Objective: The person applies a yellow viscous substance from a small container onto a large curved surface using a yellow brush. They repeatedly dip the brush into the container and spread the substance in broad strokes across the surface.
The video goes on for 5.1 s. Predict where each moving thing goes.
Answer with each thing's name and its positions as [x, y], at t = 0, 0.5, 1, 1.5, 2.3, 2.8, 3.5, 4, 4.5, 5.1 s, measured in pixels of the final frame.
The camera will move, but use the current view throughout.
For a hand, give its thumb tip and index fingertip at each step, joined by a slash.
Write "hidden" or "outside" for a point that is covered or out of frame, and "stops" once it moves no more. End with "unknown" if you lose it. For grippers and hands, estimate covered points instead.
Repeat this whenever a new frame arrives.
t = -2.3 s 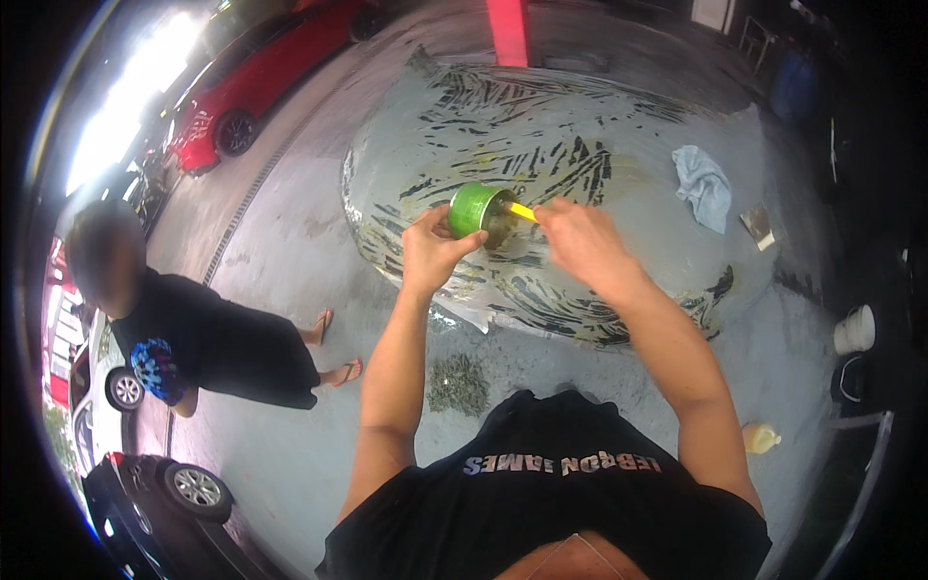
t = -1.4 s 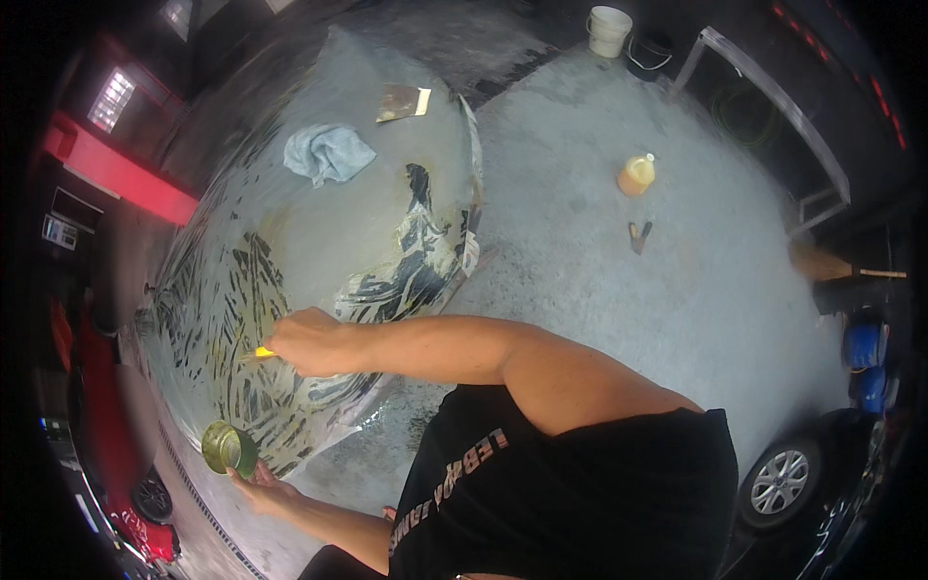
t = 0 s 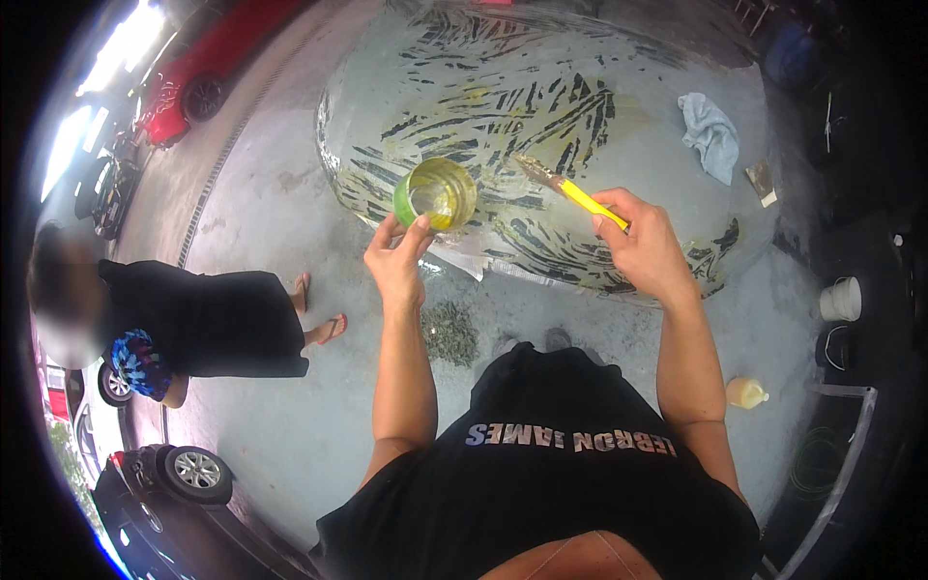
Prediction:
green metal can: [435, 196] [488, 165] [421, 123] [368, 199] [387, 209] [394, 213] [453, 186] [507, 151] [498, 132] [456, 101]
yellow-handled paintbrush: [571, 191] [552, 174] [550, 169] [592, 196] [563, 201] [648, 115] [581, 175] [587, 196] [586, 157] [579, 157]
left hand: [419, 220]/[406, 210] [492, 189]/[451, 158] [426, 140]/[398, 137] [356, 217]/[356, 219] [382, 227]/[380, 227] [386, 232]/[384, 234] [436, 199]/[429, 200] [486, 150]/[476, 150] [501, 154]/[469, 120] [460, 120]/[431, 111]
right hand: [602, 224]/[597, 210] [582, 198]/[575, 181] [575, 189]/[570, 176] [624, 220]/[613, 206] [596, 208]/[587, 207] [668, 162]/[660, 142] [602, 195]/[602, 178] [606, 217]/[603, 199] [625, 178]/[616, 164] [614, 172]/[601, 160]

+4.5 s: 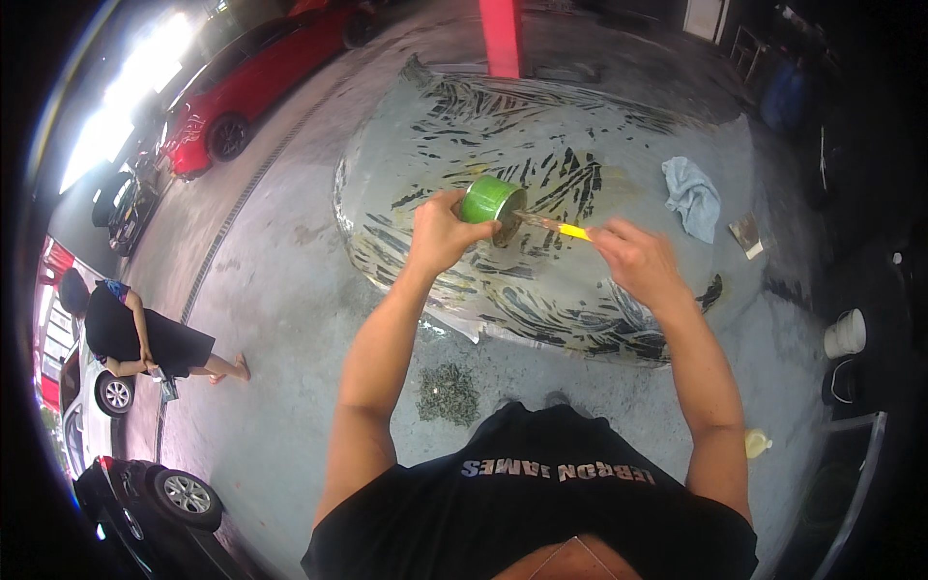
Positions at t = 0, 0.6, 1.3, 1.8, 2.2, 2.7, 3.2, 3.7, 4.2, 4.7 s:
green metal can: [493, 207] [458, 177] [395, 273] [378, 289] [377, 287] [433, 244] [414, 266] [371, 303] [551, 193] [599, 176]
yellow-handled paintbrush: [568, 229] [565, 229] [547, 253] [539, 288] [530, 297] [532, 312] [648, 234] [612, 204] [575, 248] [593, 244]
left hand: [494, 228]/[469, 196] [461, 196]/[437, 185] [377, 290]/[375, 290] [361, 309]/[361, 308] [362, 305]/[363, 304] [416, 264]/[413, 259] [395, 284]/[395, 281] [349, 325]/[365, 316] [516, 216]/[530, 211] [576, 183]/[569, 189]
right hand: [604, 247]/[596, 234] [597, 241]/[585, 231] [572, 287]/[564, 269] [569, 308]/[563, 297] [563, 330]/[553, 319] [555, 333]/[553, 320] [650, 273]/[656, 257] [624, 229]/[626, 214] [578, 257]/[580, 247] [602, 269]/[593, 253]

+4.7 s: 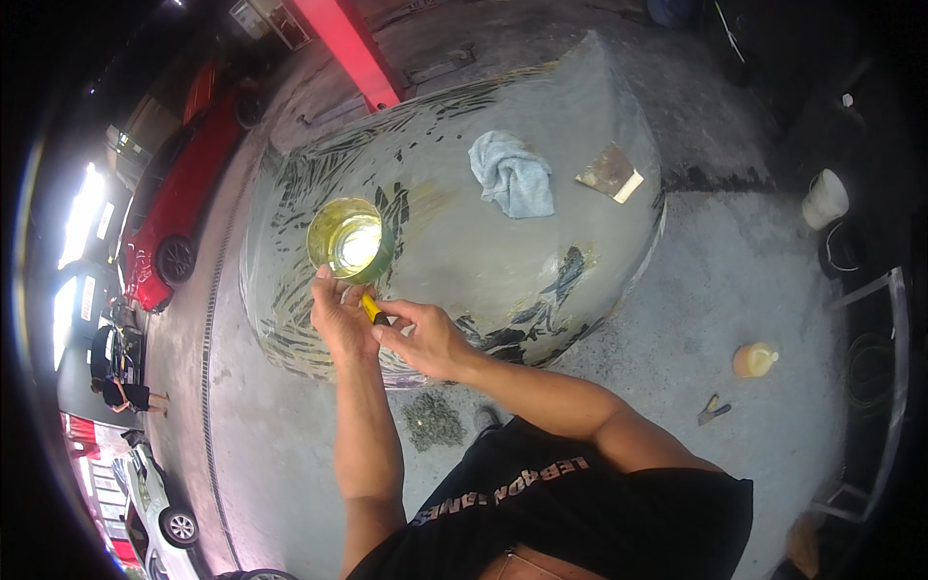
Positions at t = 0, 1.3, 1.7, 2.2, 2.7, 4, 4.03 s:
green metal can: [351, 241] [264, 350] [261, 380] [257, 383] [254, 388] [270, 323] [266, 324]
yellow-handled paintbrush: [371, 307] [292, 393] [287, 415] [282, 418] [278, 423] [279, 380] [279, 379]
metal scraper with white grip: [610, 174] [485, 192] [475, 205] [467, 188] [467, 196] [363, 201] [358, 203]
left hand: [318, 271]/[335, 267] [247, 384]/[256, 363] [246, 408]/[257, 392] [241, 411]/[254, 397] [239, 417]/[252, 400] [273, 323]/[285, 320] [265, 333]/[278, 328]
right hand: [385, 329]/[383, 310] [490, 162]/[492, 154] [483, 177]/[486, 170] [469, 162]/[472, 158] [464, 170]/[467, 166] [386, 186]/[384, 177] [377, 190]/[378, 181]

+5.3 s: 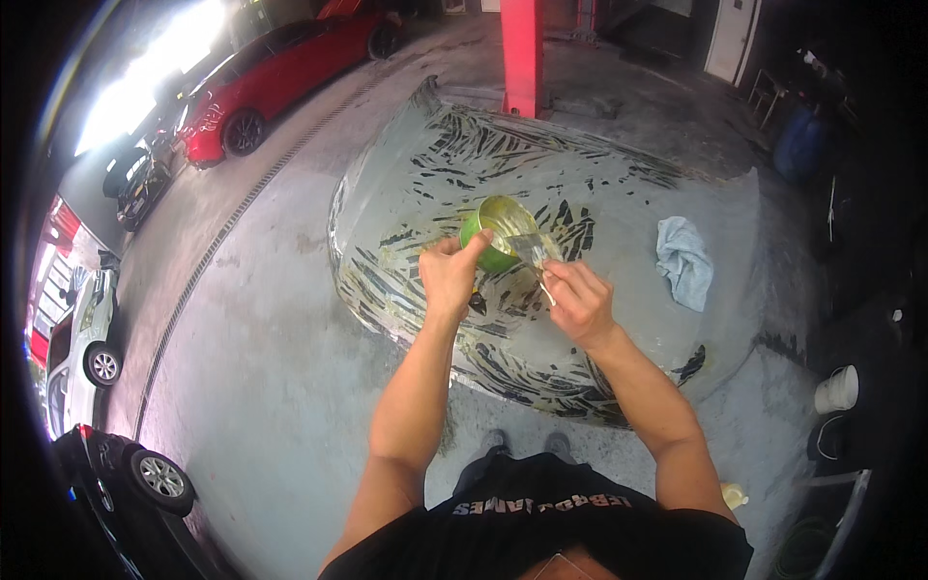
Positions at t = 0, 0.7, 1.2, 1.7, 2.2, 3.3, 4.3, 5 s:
green metal can: [497, 233] [490, 238] [519, 251] [513, 251] [498, 244] [422, 251] [313, 356] [329, 381]
yellow-handled paintbrush: [477, 299] [461, 302] [465, 295] [460, 289] [451, 290] [405, 317] [328, 415] [349, 445]
metal scraper with white grip: [532, 257] [599, 207] [592, 218] [600, 214] [607, 239] [725, 251] [784, 273] [722, 287]
left hand: [484, 237]/[472, 249] [473, 240]/[465, 249] [488, 243]/[488, 252] [481, 243]/[481, 252] [473, 238]/[472, 248] [389, 259]/[398, 267] [286, 377]/[301, 372] [300, 410]/[315, 403]
right hand: [552, 277]/[555, 279] [620, 208]/[629, 188] [604, 208]/[598, 182] [608, 203]/[603, 177] [615, 226]/[614, 209] [744, 261]/[749, 257] [795, 272]/[796, 269] [736, 281]/[741, 279]

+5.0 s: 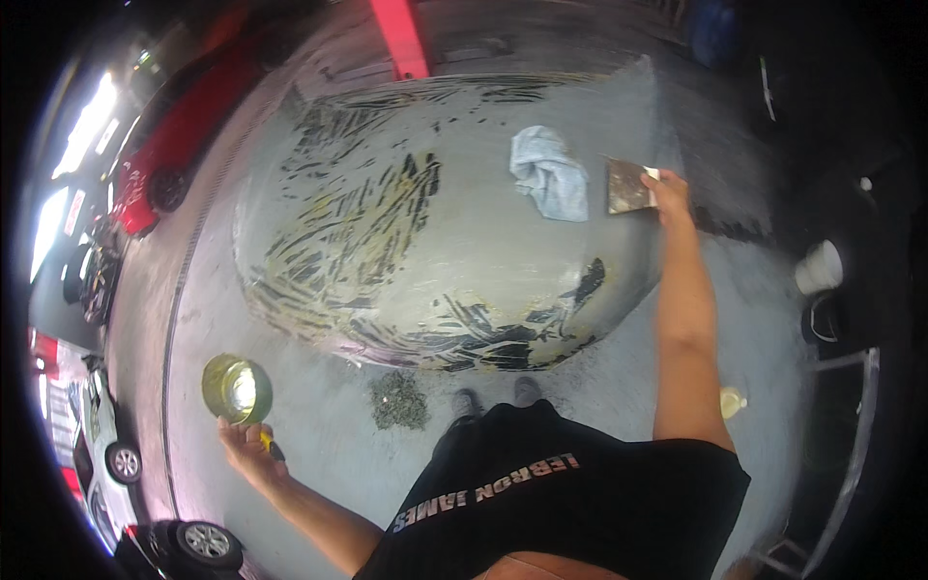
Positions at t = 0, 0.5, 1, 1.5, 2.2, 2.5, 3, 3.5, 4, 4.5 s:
green metal can: [236, 390] [257, 369] [346, 265] [390, 257] [303, 258] [325, 256] [335, 257] [347, 246] [289, 267] [250, 377]
yellow-handled paintbrush: [268, 441] [284, 429] [343, 337] [380, 324] [426, 244] [335, 260] [335, 250] [375, 254] [384, 212] [328, 172]
left hand: [219, 420]/[234, 412] [239, 401]/[253, 397] [320, 303]/[323, 286] [367, 281]/[373, 262] [284, 283]/[284, 260] [300, 272]/[306, 253] [314, 272]/[314, 252] [337, 269]/[321, 241] [271, 288]/[281, 285] [241, 402]/[254, 392]
right hand: [642, 176]/[650, 172] [649, 172]/[662, 171] [415, 293]/[409, 290] [391, 313]/[380, 306] [456, 279]/[457, 267] [374, 274]/[364, 267] [379, 255]/[368, 254] [393, 256]/[394, 250] [418, 211]/[417, 214] [342, 165]/[347, 167]

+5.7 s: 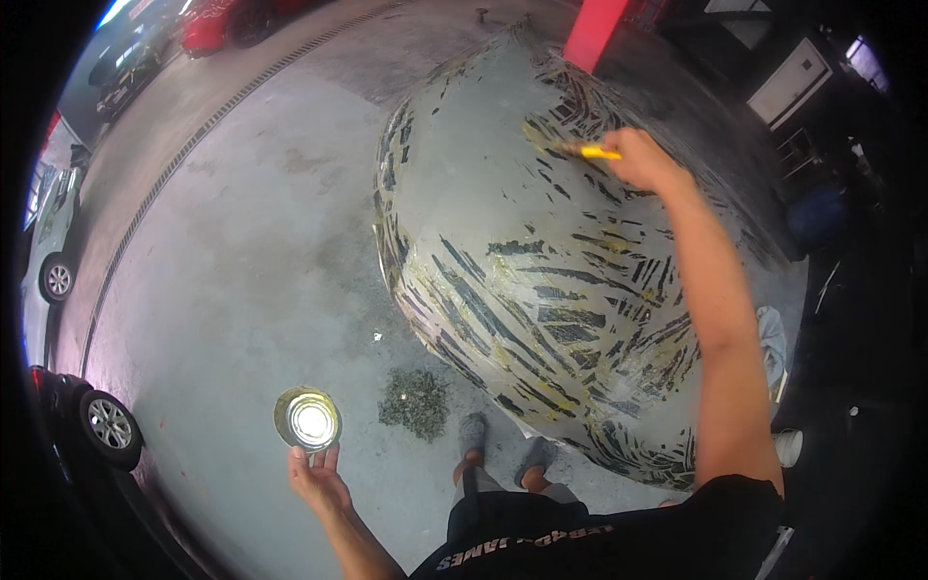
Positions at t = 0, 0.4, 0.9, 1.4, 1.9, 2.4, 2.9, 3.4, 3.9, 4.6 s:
green metal can: [309, 419] [317, 403] [323, 409] [327, 398] [324, 393] [334, 385] [330, 392] [335, 395] [337, 395] [327, 388]
yellow-handled paintbrush: [586, 151] [604, 163] [564, 118] [620, 174] [572, 174] [594, 185] [616, 212] [644, 243] [601, 284] [679, 204]
left hand: [295, 448]/[298, 434] [302, 434]/[306, 421] [305, 440]/[306, 424] [310, 428]/[310, 413] [307, 426]/[308, 409] [316, 418]/[317, 400] [313, 424]/[313, 406] [317, 425]/[318, 407] [321, 427]/[321, 407] [308, 422]/[309, 400]
right hand: [621, 159]/[607, 146] [622, 184]/[621, 173] [583, 132]/[580, 122] [643, 190]/[634, 176] [593, 196]/[591, 186] [616, 208]/[611, 193] [645, 232]/[640, 214] [659, 259]/[657, 247] [621, 304]/[616, 287] [694, 223]/[694, 209]

